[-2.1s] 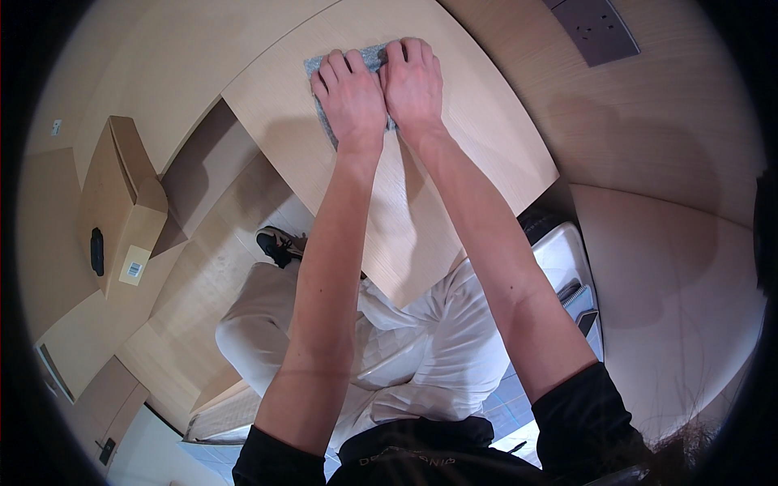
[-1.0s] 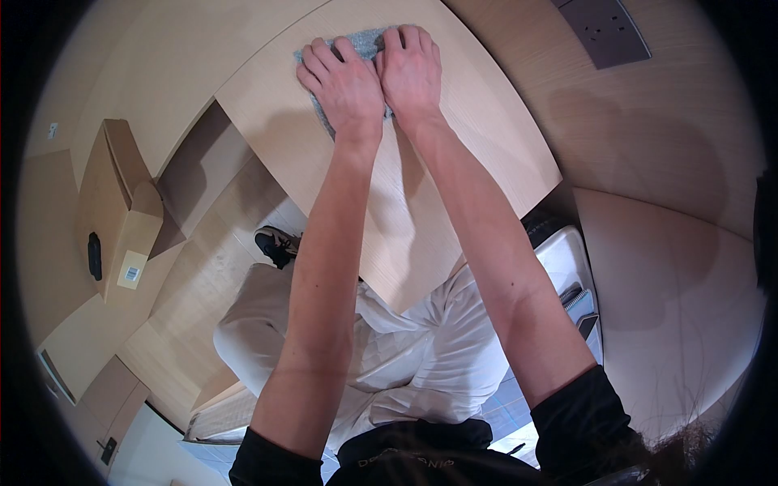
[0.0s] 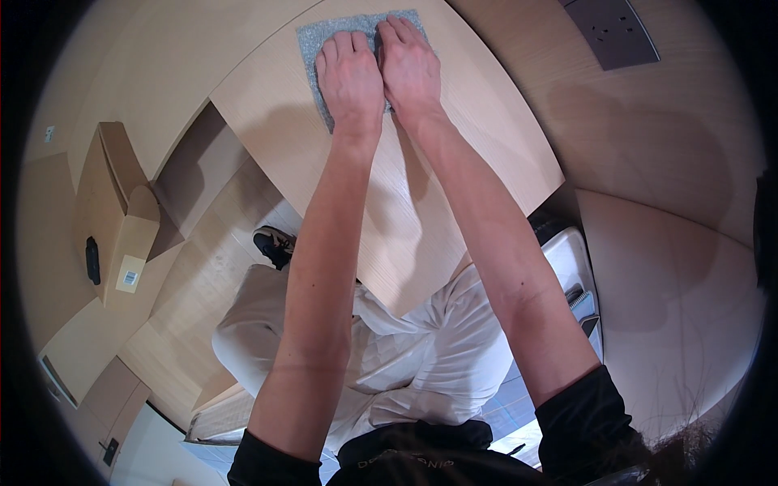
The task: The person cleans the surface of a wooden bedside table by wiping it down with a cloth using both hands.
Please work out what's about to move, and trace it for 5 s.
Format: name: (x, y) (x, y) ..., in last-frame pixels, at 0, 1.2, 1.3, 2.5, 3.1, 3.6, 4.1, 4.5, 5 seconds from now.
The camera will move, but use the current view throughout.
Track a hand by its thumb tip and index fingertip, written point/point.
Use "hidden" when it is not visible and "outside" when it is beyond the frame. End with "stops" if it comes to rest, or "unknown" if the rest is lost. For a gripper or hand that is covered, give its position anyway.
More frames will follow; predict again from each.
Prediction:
blue-gray cloth: (365, 66) (371, 63) (370, 64) (389, 213) (389, 212) (390, 210) (390, 209) (390, 208) (384, 198)
left hand: (367, 51)/(361, 45) (365, 47)/(348, 32) (366, 50)/(349, 34) (387, 202)/(363, 178) (384, 204)/(364, 180) (382, 207)/(365, 180) (382, 206)/(363, 179) (380, 205)/(363, 178) (377, 192)/(362, 167)
right hand: (385, 44)/(385, 26) (380, 34)/(389, 18) (381, 36)/(389, 19) (404, 195)/(412, 160) (402, 197)/(412, 161) (402, 195)/(411, 160) (401, 195)/(411, 159) (401, 195)/(411, 159) (396, 185)/(401, 147)

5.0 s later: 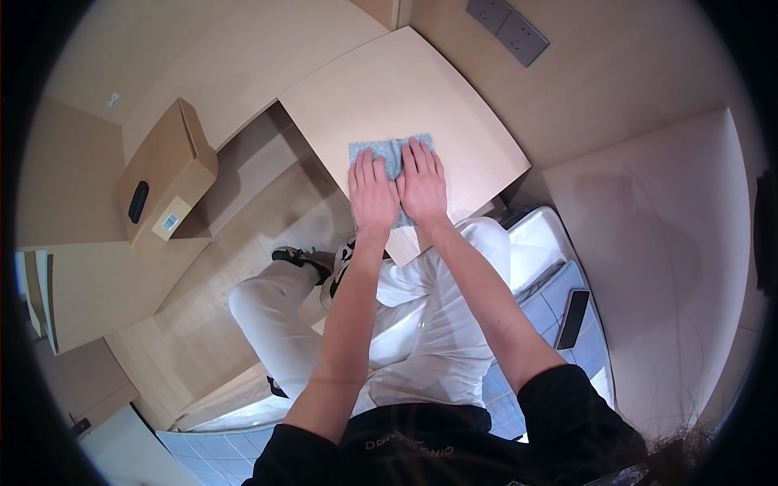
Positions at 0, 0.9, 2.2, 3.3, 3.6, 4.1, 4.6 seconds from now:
left hand: (389, 178)/(380, 158) (391, 187)/(381, 164) (401, 189)/(391, 166) (401, 187)/(393, 164) unknown

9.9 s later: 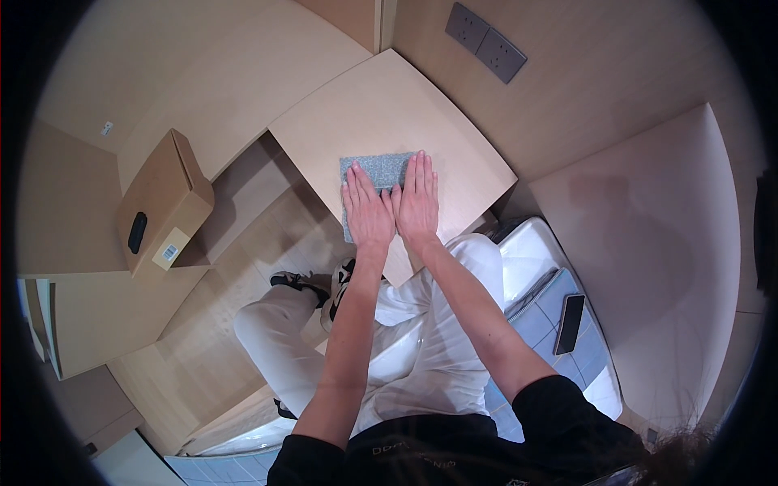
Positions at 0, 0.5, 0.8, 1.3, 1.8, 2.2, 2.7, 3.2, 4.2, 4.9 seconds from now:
blue-gray cloth: (387, 197) (387, 195) (386, 193) (386, 191) (386, 184) (384, 180) (385, 176) (385, 202) (388, 221) (387, 217)
right hand: (396, 186)/(416, 156) (394, 187)/(400, 162) (392, 186)/(400, 159) (392, 183)/(398, 156) (392, 178)/(398, 150) unknown

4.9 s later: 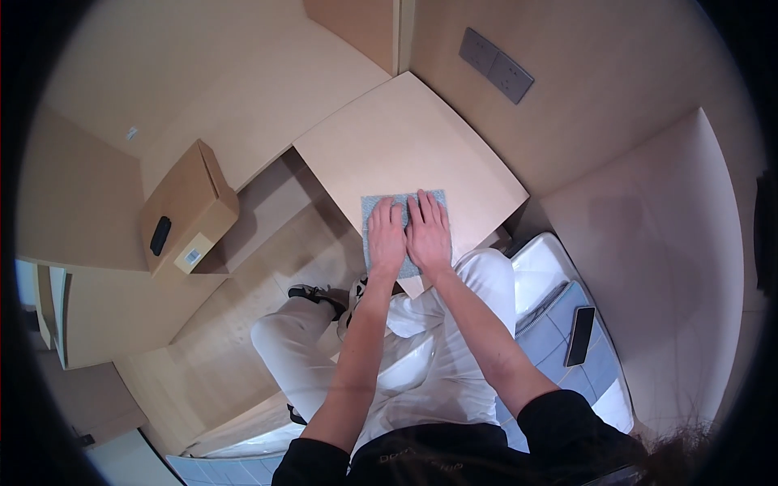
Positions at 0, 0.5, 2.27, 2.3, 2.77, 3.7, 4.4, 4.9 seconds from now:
blue-gray cloth: (406, 232) (404, 228) (414, 218) (415, 218) (415, 218) (415, 211) stops
left hand: (402, 222)/(398, 204) (397, 218)/(392, 203) (410, 202)/(405, 199) (410, 203)/(405, 198) (410, 200)/(405, 197) (410, 192)/(405, 190) (417, 185)/(409, 182) (414, 183)/(411, 189)

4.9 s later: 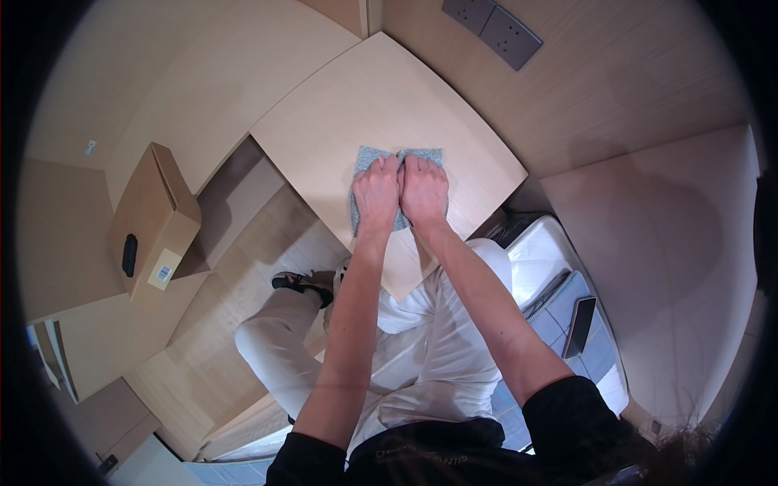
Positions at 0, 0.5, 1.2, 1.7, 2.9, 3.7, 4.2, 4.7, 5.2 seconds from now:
blue-gray cloth: (397, 190) (397, 189) (398, 187) (399, 188) (401, 180) (391, 185) (389, 205) stops
left hand: (393, 162)/(389, 169) (392, 162)/(389, 170) (399, 173)/(403, 158) (403, 173)/(408, 161) (404, 158)/(402, 153) (396, 178)/(385, 159) (392, 201)/(377, 178) stops

